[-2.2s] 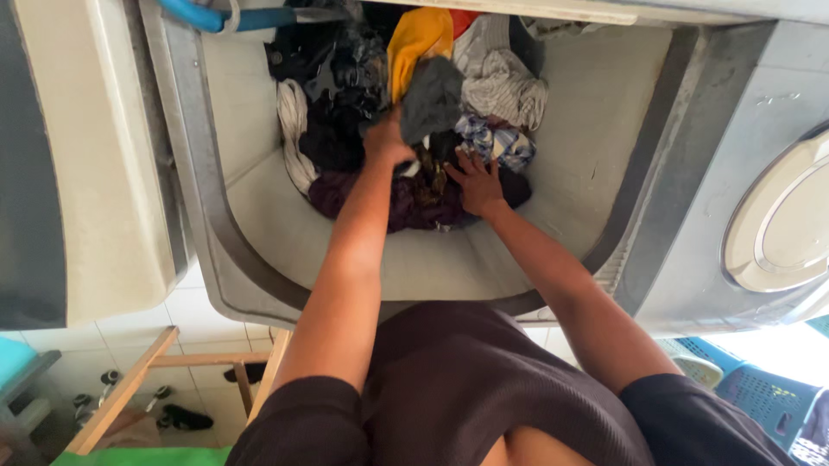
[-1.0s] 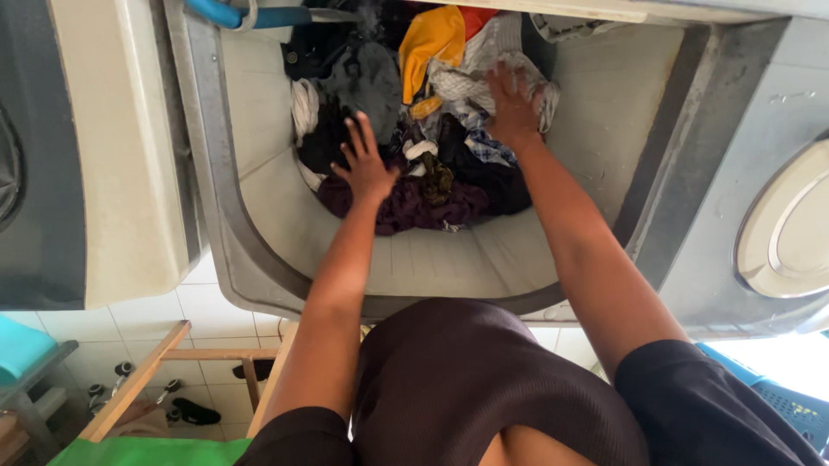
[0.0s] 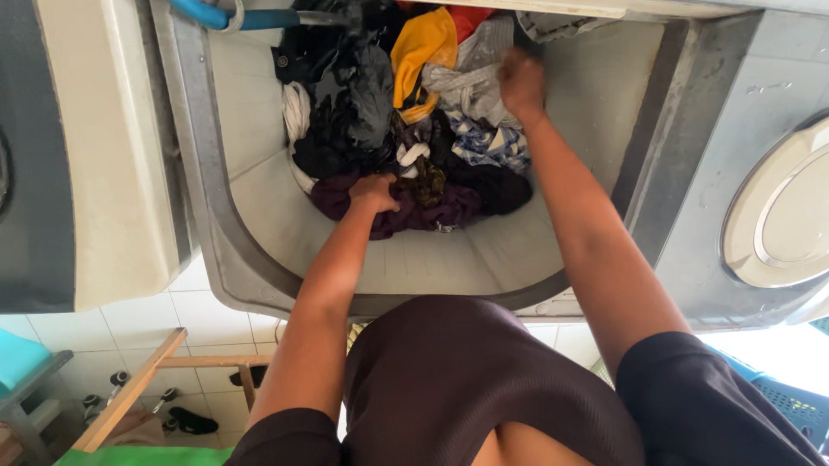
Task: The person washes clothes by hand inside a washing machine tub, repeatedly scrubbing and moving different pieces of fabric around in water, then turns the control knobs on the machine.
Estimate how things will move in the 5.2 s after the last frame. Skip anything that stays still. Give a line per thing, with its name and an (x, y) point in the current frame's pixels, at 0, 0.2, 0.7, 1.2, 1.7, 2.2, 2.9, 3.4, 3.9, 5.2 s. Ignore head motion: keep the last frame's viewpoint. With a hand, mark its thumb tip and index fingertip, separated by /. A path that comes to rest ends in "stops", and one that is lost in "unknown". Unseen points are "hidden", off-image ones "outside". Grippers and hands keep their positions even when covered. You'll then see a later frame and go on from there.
blue and white plaid cloth: (491, 142) (491, 142) (492, 149) (474, 163) (474, 136) (486, 140) (486, 140) (486, 140) (478, 161) (484, 157)
dark purple garment: (399, 207) (395, 208) (394, 207) (383, 210) (394, 207) (391, 210) (396, 185) (401, 206) (397, 216) (397, 216)
left hand: (397, 213)/(392, 179) (394, 218)/(389, 192) (395, 215)/(386, 196) (398, 210)/(386, 168) (400, 222)/(385, 205) (394, 225)/(384, 215) (370, 187)/(371, 165) (389, 237)/(395, 225) (410, 178)/(405, 140) (420, 195)/(430, 158)
right hand: (497, 73)/(504, 53) (488, 85)/(512, 51) (485, 181)/(499, 148) (446, 192)/(448, 170) (499, 153)/(493, 134) (438, 223)/(419, 174) (441, 172)/(445, 164) (437, 176)/(443, 153) (439, 216)/(459, 186) (436, 203)/(452, 196)

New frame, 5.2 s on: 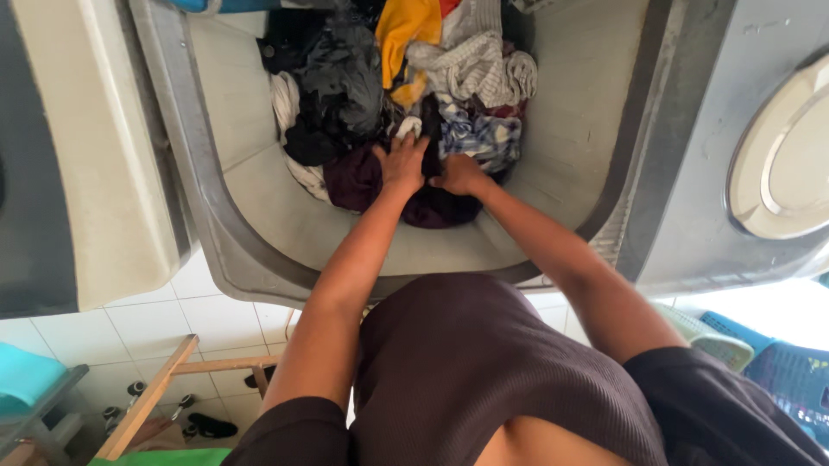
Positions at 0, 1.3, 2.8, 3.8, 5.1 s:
dark grey garment: (347, 71) (347, 71) (386, 132) (343, 79) (343, 79)
blue and white plaid cloth: (478, 135) (455, 145) (484, 133) (491, 130) (485, 138)
left hand: (417, 178)/(424, 140) (403, 206)/(430, 161) (386, 198)/(371, 167) (388, 194)/(397, 156) (357, 203)/(342, 176)
right hand: (434, 185)/(449, 178) (456, 139)/(462, 136) (424, 210)/(419, 177) (449, 194)/(452, 131) (445, 161)/(446, 153)

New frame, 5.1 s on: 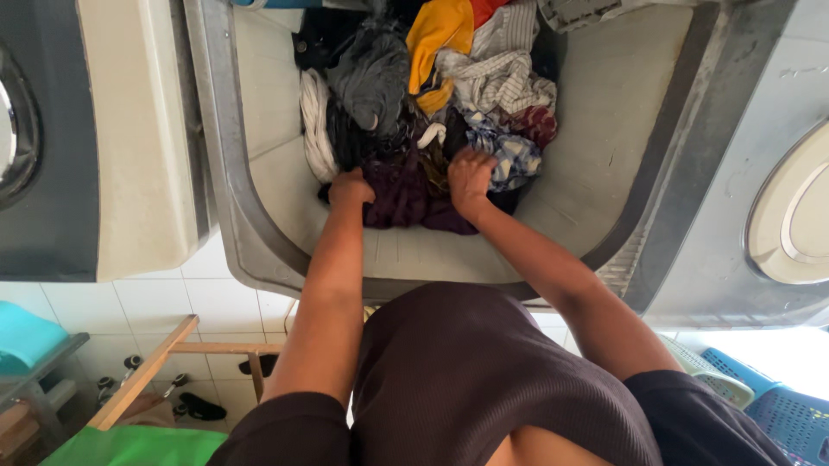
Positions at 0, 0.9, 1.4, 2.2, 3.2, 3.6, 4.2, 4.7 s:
dark grey garment: (372, 78) (387, 72) (417, 134) (362, 87) (357, 80) stops
grey and white striped shirt: (497, 74) (497, 74) (497, 74) (497, 74) (497, 74) (485, 66) (456, 87) (498, 58)
blue and white plaid cloth: (505, 151) (520, 148) (529, 146) (529, 146) (504, 122) (510, 135) stops
dark purple garment: (407, 194) (431, 172) (422, 187) (422, 187) (430, 184) (427, 183) (433, 191) (431, 184)
left hand: (370, 201)/(358, 172) (385, 86)/(361, 50) (435, 213)/(436, 185) (336, 78)/(324, 77) (421, 221)/(409, 208) (418, 217)/(417, 208) (395, 140)/(391, 129) (412, 178)/(406, 166)
right hand: (462, 169)/(464, 161) (515, 129)/(514, 122) (462, 128)/(471, 102) (469, 164)/(485, 124) (489, 130)/(504, 112) (506, 104)/(514, 76) (411, 183)/(402, 169) (549, 62)/(549, 48)

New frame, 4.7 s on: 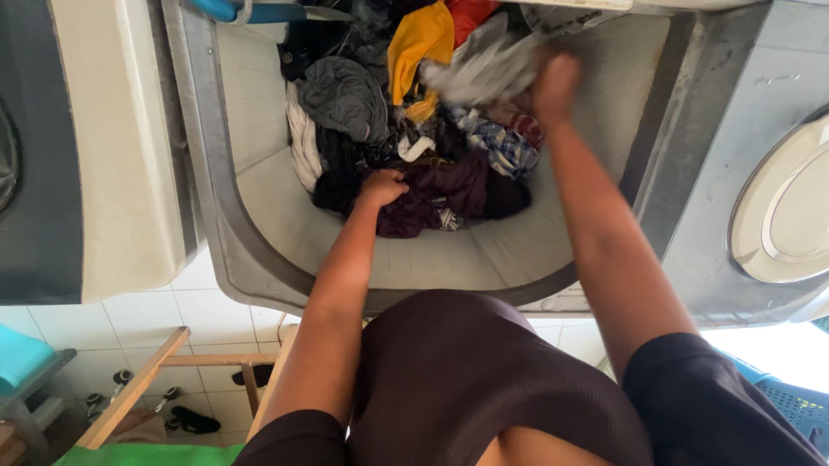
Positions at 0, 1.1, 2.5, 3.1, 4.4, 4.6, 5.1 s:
grey and white striped shirt: (487, 67) (495, 53) stops
blue and white plaid cloth: (497, 141) (503, 142) (473, 144) (479, 137) (485, 127) (492, 148) (499, 144)
dark purple garment: (425, 194) (418, 203) (422, 208) (422, 209) (420, 206) (412, 206) (426, 209)
black garment: (506, 195) (506, 195) (506, 195) (506, 195) (506, 195) (506, 195) (477, 177)
left hand: (407, 188)/(400, 176) (423, 210)/(418, 167) (415, 228)/(438, 191) (413, 242)/(417, 220) (421, 246)/(412, 235) (415, 232)/(414, 211) (398, 174)/(391, 141)
right hand: (539, 68)/(538, 55) (466, 173)/(469, 163) (468, 167)/(476, 148) (490, 163)/(492, 131) (485, 158)/(491, 146) (436, 203)/(434, 186) (472, 187)/(475, 172)

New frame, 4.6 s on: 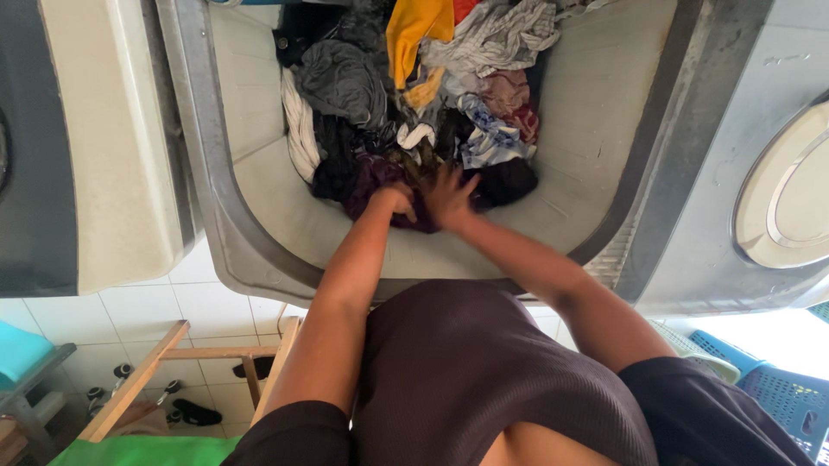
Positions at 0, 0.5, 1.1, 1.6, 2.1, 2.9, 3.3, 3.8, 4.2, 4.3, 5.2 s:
blue and white plaid cloth: (490, 137) (497, 133) (481, 110) (477, 147) (481, 105) (477, 139) (477, 139) (500, 113) (472, 137) stops
dark purple garment: (409, 197) (423, 199) (428, 197) (421, 203) (435, 191) (434, 203) (415, 206) (423, 196) (423, 202) (428, 200) (415, 206)
black garment: (501, 179) (482, 161) (491, 178) stops
left hand: (412, 223)/(411, 201) (395, 163)/(387, 130) (388, 216)/(373, 204) (413, 148)/(401, 121) (410, 211)/(392, 194) (409, 139)/(401, 107) (413, 191)/(410, 174) (411, 219)/(398, 214) (400, 191)/(394, 187) (401, 193)/(395, 186) (420, 210)/(404, 192)
right hand: (433, 194)/(431, 177) (469, 177)/(473, 162) (467, 148)/(495, 98) (405, 239)/(408, 228) (472, 135)/(474, 123) (399, 231)/(391, 206) (414, 191)/(403, 188) (506, 98)/(516, 60) (408, 235)/(386, 208) (410, 235)/(385, 212) (439, 208)/(435, 161)

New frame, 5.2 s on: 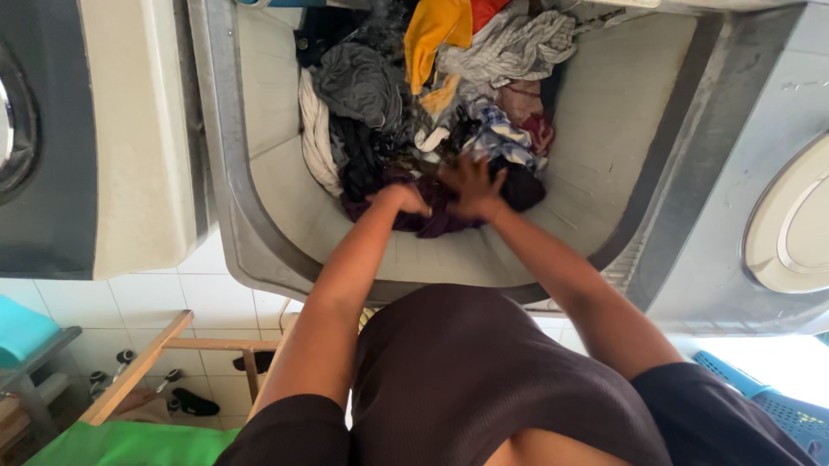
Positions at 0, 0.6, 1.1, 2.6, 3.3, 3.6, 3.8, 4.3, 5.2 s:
blue and white plaid cloth: (503, 140) (503, 140) (501, 122) (499, 129) (499, 129) (508, 106) (507, 117) (504, 138) (496, 120)
left hand: (429, 214)/(413, 196) (346, 176)/(343, 135) (389, 210)/(364, 164) (392, 186)/(382, 139) (388, 223)/(383, 214) (389, 221)/(377, 206) (393, 219)/(384, 188) (434, 194)/(450, 167) (413, 207)/(398, 204)
right hand: (448, 213)/(446, 166) (450, 188)/(440, 184) (478, 165)/(501, 122) (441, 177)/(463, 141) (465, 152)/(466, 149) (510, 117)/(519, 105) (473, 170)/(489, 126) (400, 245)/(391, 232) (494, 160)/(534, 104)

